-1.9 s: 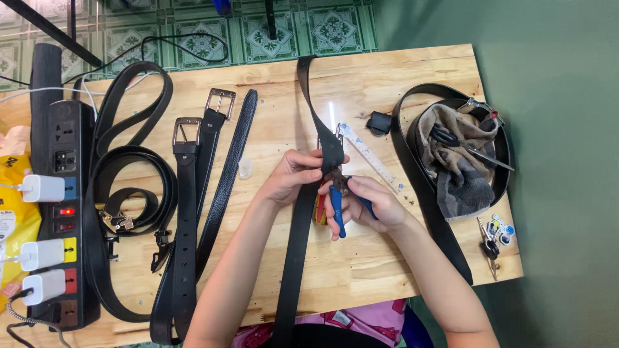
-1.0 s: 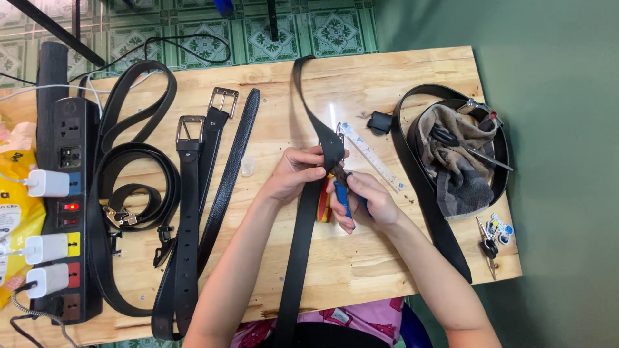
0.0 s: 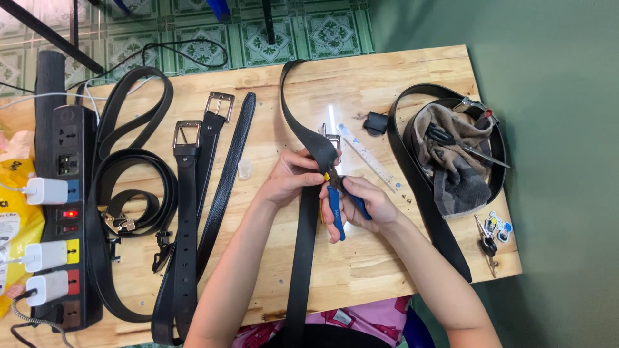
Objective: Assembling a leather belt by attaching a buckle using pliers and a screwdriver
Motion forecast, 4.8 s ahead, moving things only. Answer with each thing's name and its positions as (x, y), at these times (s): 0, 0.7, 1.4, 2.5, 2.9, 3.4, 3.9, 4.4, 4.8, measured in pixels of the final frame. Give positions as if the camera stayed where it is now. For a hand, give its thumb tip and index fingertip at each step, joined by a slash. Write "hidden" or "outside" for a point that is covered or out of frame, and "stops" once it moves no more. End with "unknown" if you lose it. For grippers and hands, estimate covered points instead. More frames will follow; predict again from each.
black leather belt strap with brown lettering: (311, 186) (312, 187) (318, 188) (314, 180) (303, 177) (292, 181) (289, 181) stops
left hand: (324, 181)/(322, 164) (330, 179)/(326, 158) (330, 179)/(327, 158) (317, 164)/(319, 148) (309, 154)/(318, 150) (315, 157)/(326, 160) (314, 158)/(322, 166) stops
right hand: (347, 181)/(321, 193) (352, 176)/(327, 188) (345, 181)/(320, 195) (355, 187)/(335, 205) (347, 175)/(320, 180) (350, 174)/(324, 190) (345, 178)/(323, 194) (346, 177)/(326, 196) (344, 176)/(327, 199)

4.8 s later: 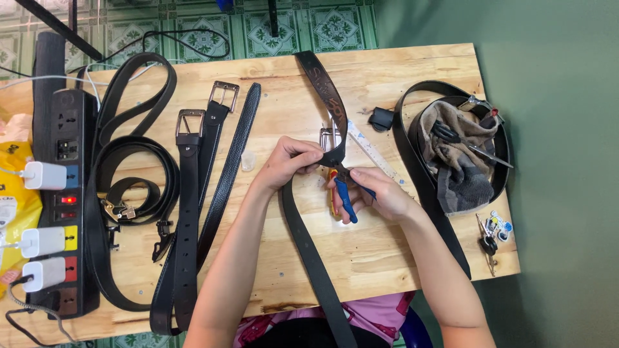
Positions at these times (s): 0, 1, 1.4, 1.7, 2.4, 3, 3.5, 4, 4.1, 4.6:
left hand: (319, 154)/(324, 164) (320, 152)/(327, 166) (320, 153)/(327, 163) (323, 156)/(328, 167) (321, 156)/(326, 169) (319, 155)/(322, 155) (321, 157)/(328, 159) (320, 158)/(324, 160) (320, 157)/(325, 160) (320, 146)/(332, 148)

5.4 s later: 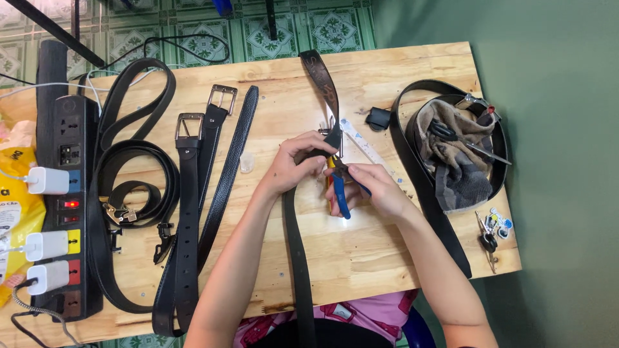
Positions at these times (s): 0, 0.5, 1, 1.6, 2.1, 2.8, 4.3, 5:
black leather belt strap with brown lettering: (289, 191) (291, 193) (295, 192) (295, 192) (294, 187) (292, 186) (303, 181) (321, 183)
blue-handled pliers: (345, 182) (340, 189) (339, 188) (356, 166) (355, 167) (354, 167) (365, 153) (363, 154)
left hand: (324, 156)/(334, 149) (331, 164)/(332, 158) (330, 153)/(328, 157) (331, 162)/(326, 156) (324, 149)/(325, 151) (311, 143)/(308, 142) (307, 125)/(295, 105) (333, 156)/(323, 141)
right hand: (349, 166)/(325, 178) (346, 167)/(325, 182) (344, 169)/(325, 181) (363, 153)/(342, 157) (361, 153)/(341, 158) (360, 154)/(339, 159) (381, 156)/(351, 134) (356, 158)/(360, 131)

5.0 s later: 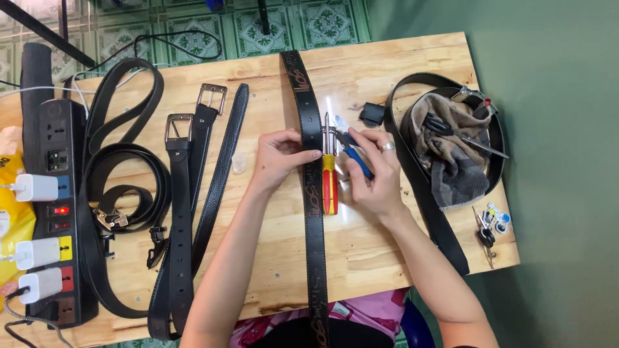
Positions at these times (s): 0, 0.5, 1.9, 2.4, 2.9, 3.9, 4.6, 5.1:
blue-handled pliers: (354, 153) (352, 161) (345, 162) (352, 159) (349, 156) (341, 167) stops
left hand: (325, 155)/(314, 141) (326, 161)/(316, 136) (320, 150)/(320, 141) (325, 152)/(320, 133) (307, 141)/(303, 120) (302, 138)/(301, 125) stops
right hand: (347, 158)/(350, 129) (340, 161)/(343, 141) (332, 159)/(343, 139) (340, 158)/(350, 137) (337, 158)/(347, 134) (327, 166)/(334, 146) (330, 169)/(336, 151) (329, 168)/(339, 156)

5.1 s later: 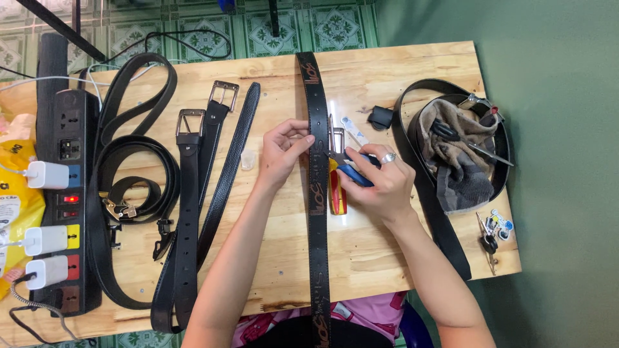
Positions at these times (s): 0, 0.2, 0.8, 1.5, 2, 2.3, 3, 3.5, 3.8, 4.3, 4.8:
left hand: (313, 137)/(313, 123) (314, 138)/(313, 124) (315, 139)/(314, 127) (317, 143)/(318, 130) (311, 136)/(316, 129) (312, 137)/(317, 129) (318, 141)/(321, 134) (318, 141)/(321, 134) (318, 141)/(321, 134) (319, 142)/(322, 136) (310, 132)/(312, 127)

